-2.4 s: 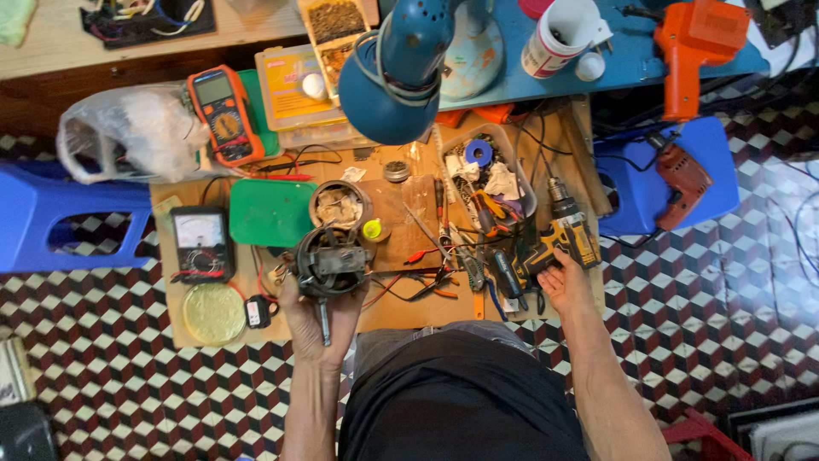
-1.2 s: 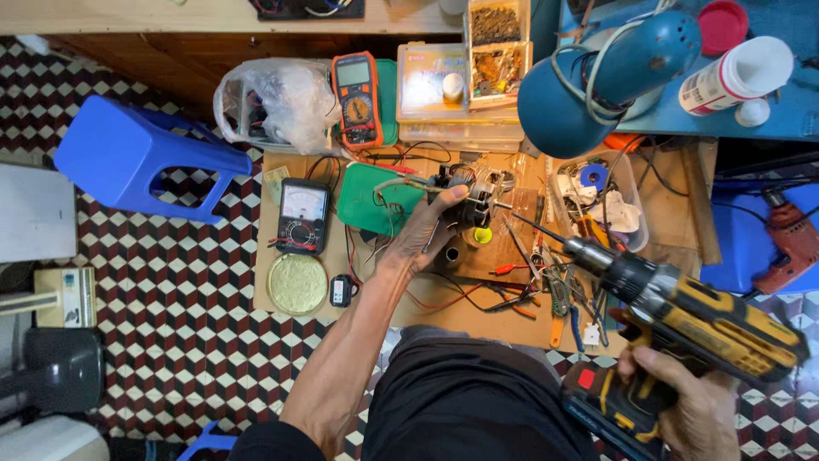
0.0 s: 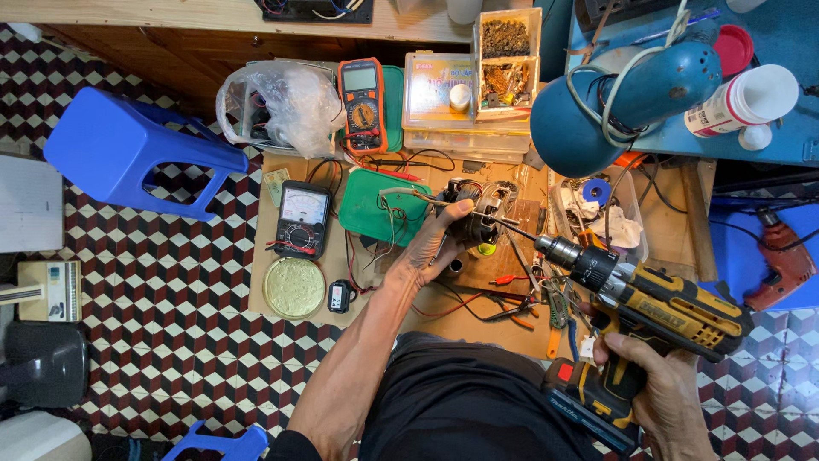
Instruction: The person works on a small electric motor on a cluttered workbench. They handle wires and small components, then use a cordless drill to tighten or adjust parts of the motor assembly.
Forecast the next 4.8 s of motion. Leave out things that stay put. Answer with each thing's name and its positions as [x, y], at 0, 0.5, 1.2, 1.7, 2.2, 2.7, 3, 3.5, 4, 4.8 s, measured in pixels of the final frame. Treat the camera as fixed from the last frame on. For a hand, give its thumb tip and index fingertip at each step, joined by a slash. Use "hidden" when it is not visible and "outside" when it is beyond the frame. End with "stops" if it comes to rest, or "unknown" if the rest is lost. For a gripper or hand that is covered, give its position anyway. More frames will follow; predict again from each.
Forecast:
small electric motor with shaft: [471, 214] [468, 214] [461, 215] [455, 214] [458, 214] [459, 214] [459, 215] [454, 214] stops
yellow and black cordless drill: [646, 314] [646, 315] [644, 304] [642, 300] [637, 303] [635, 302] [631, 301] [625, 297] [617, 291] [605, 277]
left hand: [465, 207]/[474, 196] [462, 204]/[471, 198] [451, 208]/[461, 201] [449, 209]/[455, 196] [454, 209]/[459, 198] [455, 208]/[461, 195] [454, 210]/[460, 197] [451, 210]/[458, 198] [449, 208]/[454, 197] [449, 203]/[451, 195]
right hand: [612, 337]/[614, 299] [611, 340]/[616, 302] [609, 328]/[605, 298] [601, 322]/[594, 305] [599, 323]/[593, 310] [597, 321]/[587, 315] [597, 320]/[588, 313] [588, 316]/[583, 309] [584, 310]/[581, 301] [574, 296]/[565, 295]

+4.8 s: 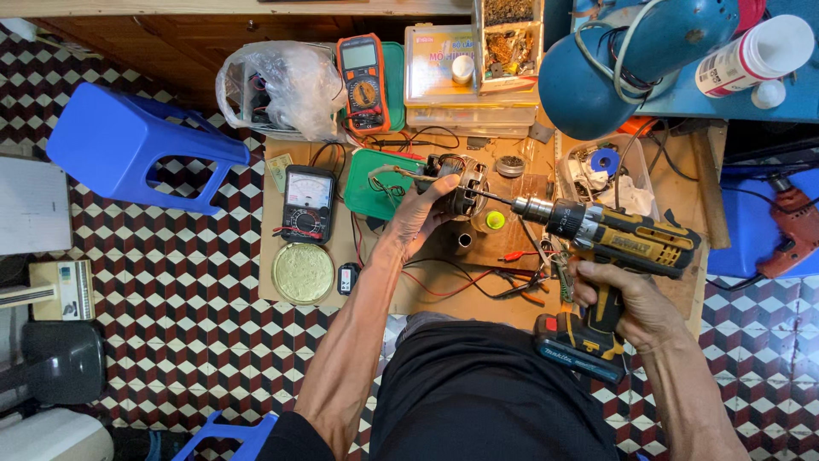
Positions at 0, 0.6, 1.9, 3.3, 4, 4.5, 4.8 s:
small electric motor with shaft: [456, 188] [456, 187] [459, 189] [429, 179] stops
yellow and black cordless drill: [613, 248] [605, 246] [594, 242] [608, 264] stops
left hand: [451, 180]/[453, 173] [450, 179]/[452, 173] [446, 182]/[449, 175] [396, 172]/[425, 163] stops
right hand: [582, 269]/[572, 268] [575, 264]/[567, 261] [569, 259]/[561, 249] [575, 290]/[574, 287] stops

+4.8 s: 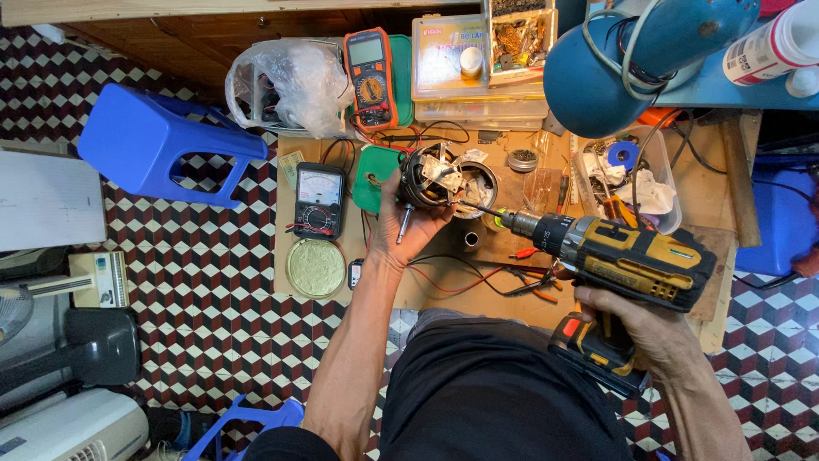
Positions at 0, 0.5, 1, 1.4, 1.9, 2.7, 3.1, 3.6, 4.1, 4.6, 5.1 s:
small electric motor with shaft: [430, 178] [433, 181] [431, 182] [438, 184] [456, 185] [474, 179] [480, 184] [476, 186] [465, 187] stops
yellow and black cordless drill: [618, 266] [617, 255] [607, 250] [614, 252] [668, 269] [681, 266] [634, 236] [635, 245] [613, 250] [594, 259] [564, 236]
left hand: [395, 174]/[428, 161] [401, 176]/[430, 169] [399, 172]/[431, 169] [406, 175]/[439, 172] [419, 169]/[460, 169] [439, 158]/[488, 164] [452, 157]/[489, 176] [453, 154]/[488, 183] [445, 219]/[432, 168] [456, 204]/[444, 151] [461, 217]/[438, 159]
right hand: [583, 296]/[584, 292] [582, 281]/[583, 278] [573, 279]/[577, 280] [578, 277]/[583, 281] [627, 299]/[629, 296] [643, 302]/[644, 281] [600, 270]/[599, 255] [598, 277]/[591, 268] [586, 284]/[583, 268] [564, 287]/[568, 276] [539, 263]/[542, 238]

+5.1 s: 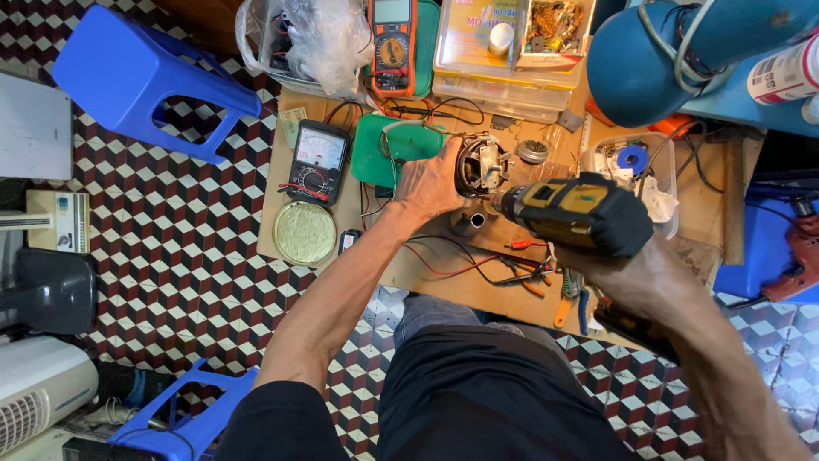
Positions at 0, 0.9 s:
yellow and black cordless drill: [582, 225] [589, 248]
right hand: [554, 250]/[558, 225] [556, 268]/[560, 239]

